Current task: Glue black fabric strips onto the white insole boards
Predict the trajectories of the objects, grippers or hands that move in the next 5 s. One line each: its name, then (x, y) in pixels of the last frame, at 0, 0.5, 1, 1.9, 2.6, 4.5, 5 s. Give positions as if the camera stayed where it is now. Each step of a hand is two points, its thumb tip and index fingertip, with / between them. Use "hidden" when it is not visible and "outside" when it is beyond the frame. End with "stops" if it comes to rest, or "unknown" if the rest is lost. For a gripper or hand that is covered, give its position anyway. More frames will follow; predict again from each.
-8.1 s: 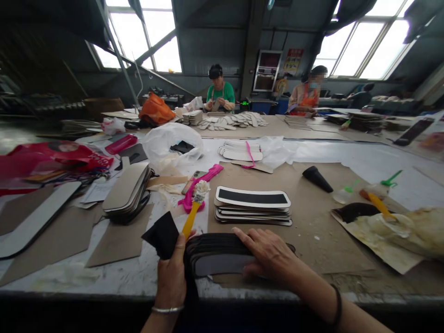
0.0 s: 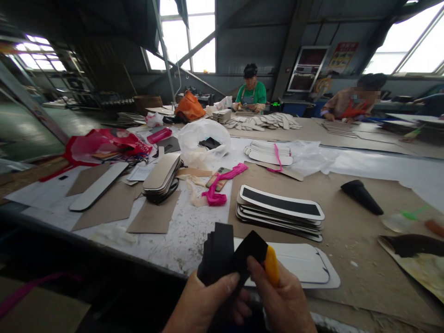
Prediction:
bunch of black fabric strips: (219, 256) (217, 272) (199, 242) (201, 231) (204, 229) hidden (201, 237)
yellow-handled glue brush: (272, 268) (305, 274) (269, 256) (235, 239) (234, 240) (351, 277) (355, 292)
white insole board: (291, 264) (291, 264) (291, 264) (291, 264) (291, 264) (264, 267) (271, 270)
single black fabric strip: (248, 254) (271, 270) (258, 264) (241, 256) (247, 259) (264, 267) (271, 271)
left hand: (244, 272)/(245, 281) (241, 290)/(247, 304) (221, 249)/(214, 254) (218, 240)/(214, 253) (223, 239)/(219, 242) unknown
right hand: (247, 259)/(251, 277) (284, 249)/(287, 259) unknown

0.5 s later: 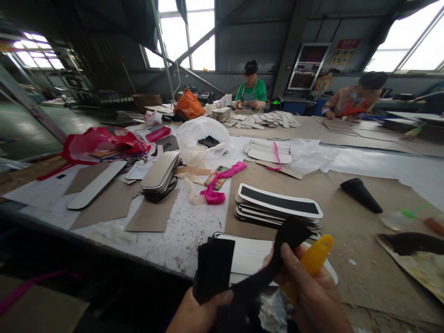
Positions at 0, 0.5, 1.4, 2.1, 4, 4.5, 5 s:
bunch of black fabric strips: (213, 270) (196, 240) (198, 230) (202, 228) hidden (198, 236) (195, 238)
yellow-handled glue brush: (302, 273) (266, 255) (232, 237) (231, 238) (348, 275) (352, 291) (351, 297)
white insole board: (267, 256) (267, 256) (267, 256) (267, 256) (261, 266) (268, 270) (268, 277)
single black fabric strip: (267, 268) (254, 262) (238, 255) (244, 257) (261, 266) (268, 269) (268, 276)
left hand: (237, 288)/(244, 302) (218, 247)/(211, 252) (215, 239)/(212, 251) (220, 237)/(217, 241) unknown

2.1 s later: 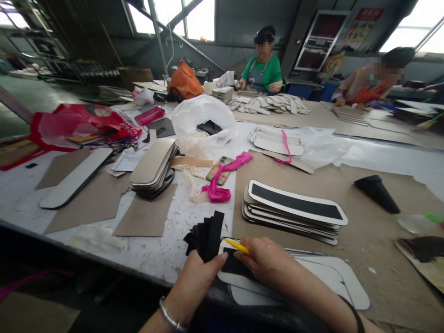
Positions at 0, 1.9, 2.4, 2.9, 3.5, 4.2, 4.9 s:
bunch of black fabric strips: (207, 238) hidden (203, 250) (199, 253) (204, 250) (205, 244) (234, 182)
yellow-handled glue brush: (241, 248) (387, 301) (400, 327) outside outside outside (406, 231)
white insole board: (288, 272) (276, 281) (292, 295) (292, 305) (286, 296) (287, 293) (304, 192)
single black fabric strip: (260, 276) (277, 281) (292, 294) (291, 303) (286, 295) (287, 292) hidden
right hand: (237, 253)/(240, 256) (364, 285)/(369, 309) (357, 299)/outside unknown

